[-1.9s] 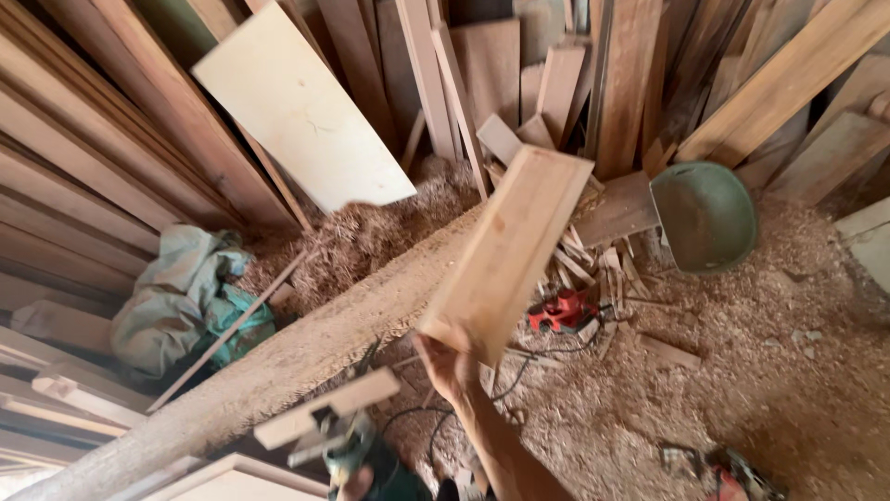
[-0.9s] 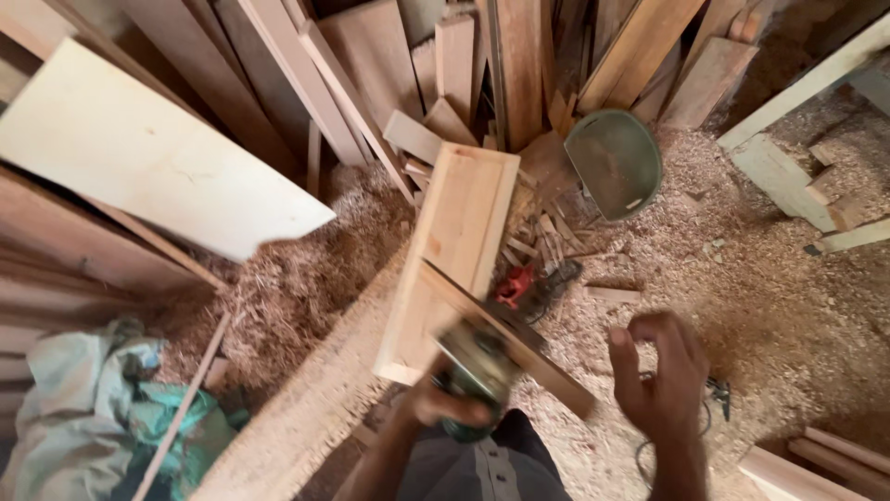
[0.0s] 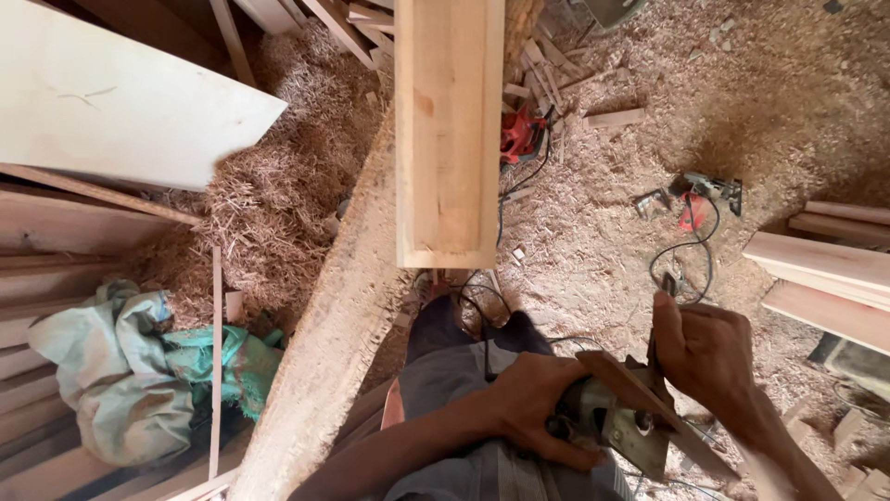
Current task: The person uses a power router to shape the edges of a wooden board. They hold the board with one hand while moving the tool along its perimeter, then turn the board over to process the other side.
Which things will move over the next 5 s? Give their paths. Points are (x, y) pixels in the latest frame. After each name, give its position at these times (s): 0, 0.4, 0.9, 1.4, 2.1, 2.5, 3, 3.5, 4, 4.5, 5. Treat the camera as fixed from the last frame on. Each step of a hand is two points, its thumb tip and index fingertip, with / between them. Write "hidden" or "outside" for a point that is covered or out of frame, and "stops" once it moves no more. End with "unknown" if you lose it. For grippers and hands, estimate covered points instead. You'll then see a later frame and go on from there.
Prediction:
green power router with wooden fence: (595, 415) (640, 461) (688, 492) (670, 474) (605, 433) (578, 407) (559, 350) (558, 353) (572, 358) (585, 371) (588, 366)
left hand: (593, 465)/(606, 382) outside/(667, 457) outside/(705, 477) outside/(695, 467) (578, 476)/(629, 453) (537, 449)/(618, 429) (563, 352)/(589, 327) (557, 342)/(570, 338) (589, 427)/(610, 342) (591, 443)/(621, 358) (592, 447)/(623, 352)
right hand: (660, 302)/(669, 354) (737, 400)/(738, 429) (770, 436)/(797, 456) (751, 421)/(759, 435) (743, 456)/(731, 399) (724, 454)/(723, 415) (686, 402)/(685, 383) (686, 398)/(693, 370) (714, 406)/(715, 376) (736, 441)/(752, 410) (742, 429)/(756, 401)

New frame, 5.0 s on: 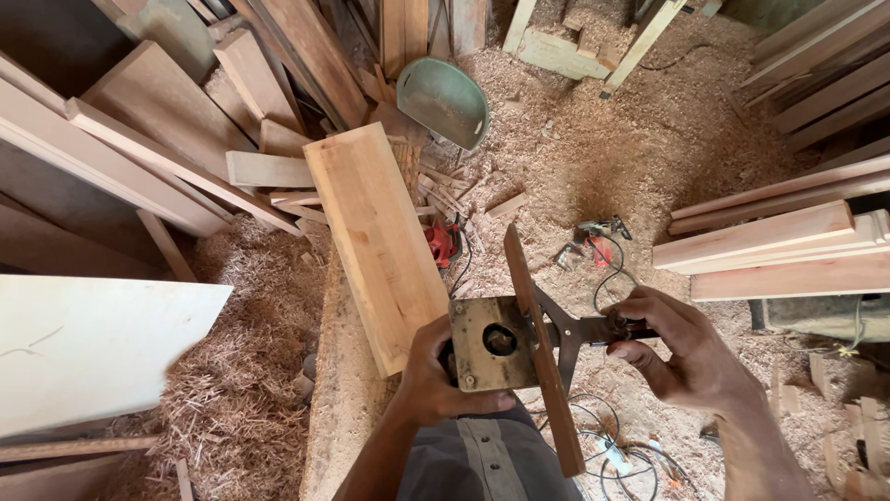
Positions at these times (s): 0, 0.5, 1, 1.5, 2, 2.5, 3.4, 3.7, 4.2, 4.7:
green power router with wooden fence: (487, 352) (488, 355) (484, 349) (483, 349) (484, 350) (487, 353) (551, 383) (555, 407) (596, 381) (710, 343)
left hand: (506, 405)/(501, 326) (508, 406)/(502, 330) (506, 401)/(496, 322) (506, 401)/(497, 321) (504, 399)/(497, 322) (507, 398)/(498, 323) (566, 411)/(589, 368) (554, 431)/(605, 414) (553, 387)/(557, 369) (408, 355)/(413, 359)
right hand: (613, 348)/(609, 322) (615, 351)/(611, 325) (613, 339)/(609, 317) (611, 345)/(606, 321) (611, 352)/(606, 307) (603, 340)/(620, 326) (623, 379)/(625, 381) (654, 388)/(643, 403) (624, 372)/(566, 366) (697, 365)/(675, 328)

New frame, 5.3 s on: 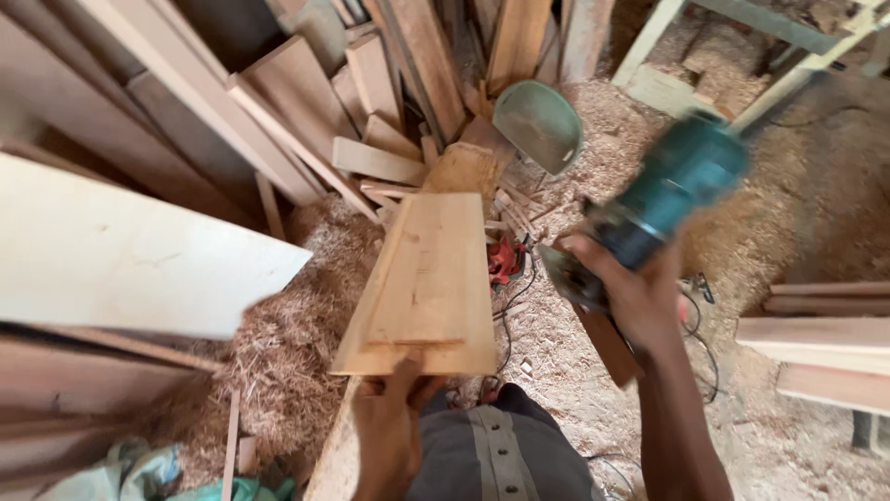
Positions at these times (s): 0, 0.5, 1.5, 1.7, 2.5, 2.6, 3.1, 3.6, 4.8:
beveled light wooden board: (428, 278) (412, 276) (411, 258) (407, 253) (405, 251) (405, 253) (407, 262) (446, 281) (483, 197)
green power router with wooden fence: (640, 223) (475, 189) (461, 185) (458, 182) (461, 187) (461, 188) (464, 190) (659, 182) (567, 194)
left hand: (413, 354)/(415, 345) (391, 322)/(399, 319) (385, 306)/(394, 305) (386, 304)/(397, 304) (396, 306)/(405, 307) (397, 307)/(406, 308) (397, 331)/(399, 324) (406, 392)/(405, 373) (487, 176)/(478, 166)
right hand: (578, 247)/(610, 221) (442, 220)/(485, 171) (430, 210)/(482, 159) (426, 213)/(480, 167) (426, 214)/(478, 169) (426, 214)/(477, 170) (434, 217)/(474, 176) (656, 206)/(623, 181) (535, 191)/(550, 180)

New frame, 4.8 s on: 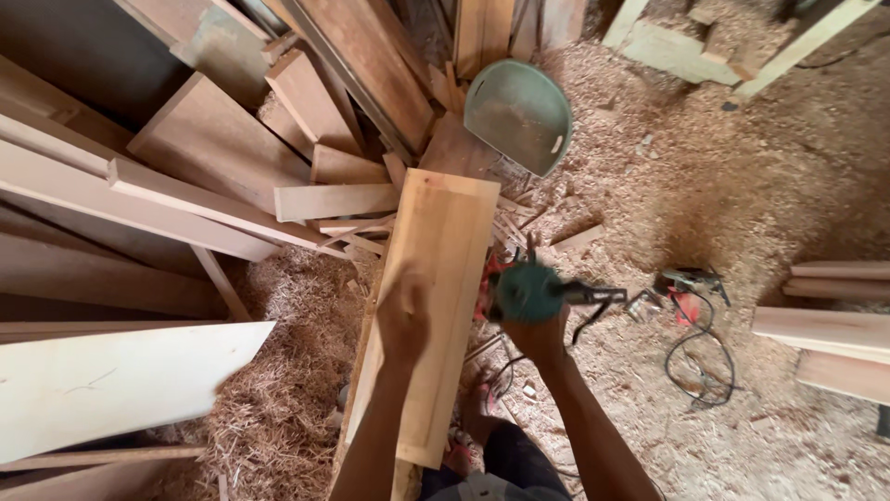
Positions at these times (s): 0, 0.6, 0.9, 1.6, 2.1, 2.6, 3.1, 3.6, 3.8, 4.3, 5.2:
beveled light wooden board: (424, 313) (424, 304) (428, 299) (430, 293) (432, 294) (430, 292) (429, 300) (428, 303) (427, 303) (426, 305) (428, 294)
green power router with wooden fence: (528, 295) (479, 212) (482, 226) (476, 295) (494, 226) (496, 178) (471, 272) (442, 377) (439, 403) (482, 235) outside
left hand: (424, 287)/(412, 268) (393, 277)/(375, 274) (398, 275)/(378, 272) stops
right hand: (488, 292)/(504, 281) (447, 214)/(468, 200) (445, 225)/(463, 217) (439, 282)/(456, 275) (452, 227)/(468, 218) (459, 187)/(485, 168) (442, 272)/(472, 245) (426, 377)/(462, 353) (430, 398)/(460, 375) (447, 250)/(479, 226) (427, 490)/(445, 471)

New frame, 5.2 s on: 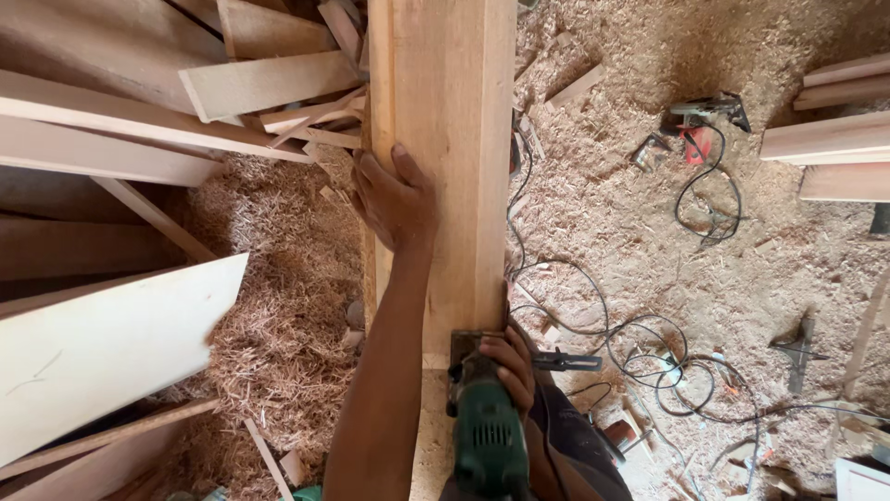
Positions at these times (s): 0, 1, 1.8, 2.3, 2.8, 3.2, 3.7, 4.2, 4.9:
beveled light wooden board: (441, 167) (439, 181) (517, 267) (428, 183) (378, 269) (366, 266) (379, 253) stops
green power router with wooden fence: (485, 401) (571, 244) (759, 333) (866, 315) (866, 266) (842, 257) (672, 411) (592, 467) (570, 484)
left hand: (398, 146)/(369, 148) (394, 154)/(369, 142) (789, 435)/(799, 411) (485, 229)/(426, 182) (395, 360)/(371, 313) (523, 367)/(501, 327) (626, 400)/(672, 427) outside/(603, 451) outside/(570, 436)
right hand: (485, 383)/(503, 363) (522, 230)/(522, 228) (760, 283)/(733, 262) (873, 295)/outside (826, 242)/outside (806, 219)/outside (642, 379)/(688, 402) (598, 432)/(592, 400) outside

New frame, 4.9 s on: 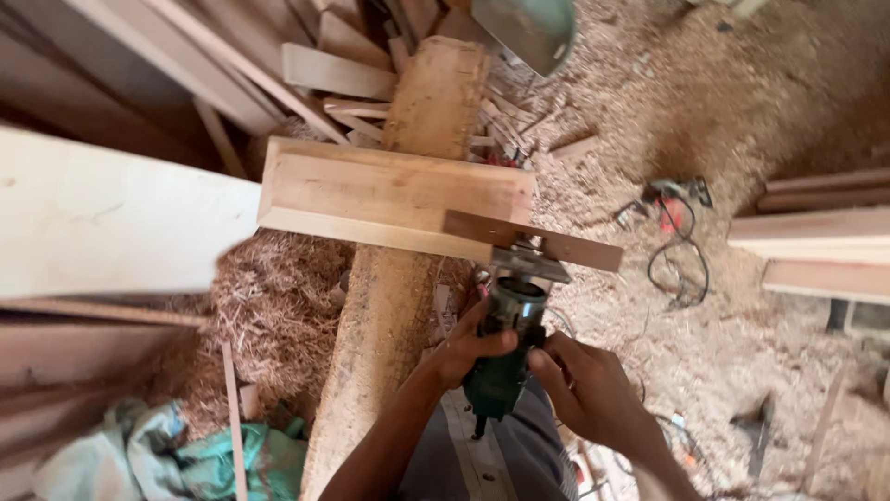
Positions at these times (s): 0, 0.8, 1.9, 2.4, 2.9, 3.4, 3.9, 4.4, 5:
green power router with wooden fence: (510, 320) (493, 359) (495, 374) (487, 369) (488, 369) (492, 370) (489, 370) (489, 371) (493, 364)
left hand: (506, 335)/(518, 302) (495, 403)/(504, 334) (502, 420)/(510, 352) (499, 415)/(504, 350) (499, 413)/(506, 350) (507, 415)/(515, 369) (508, 411)/(512, 363) (507, 408)/(509, 354) (505, 404)/(509, 344)
right hand: (542, 356)/(550, 369) (515, 395)/(531, 412) (520, 402)/(515, 421) (509, 399)/(516, 406) (515, 395)/(521, 399) (467, 446)/(493, 383) (470, 448)/(484, 392) (472, 444)/(483, 392) (527, 396)/(531, 370)

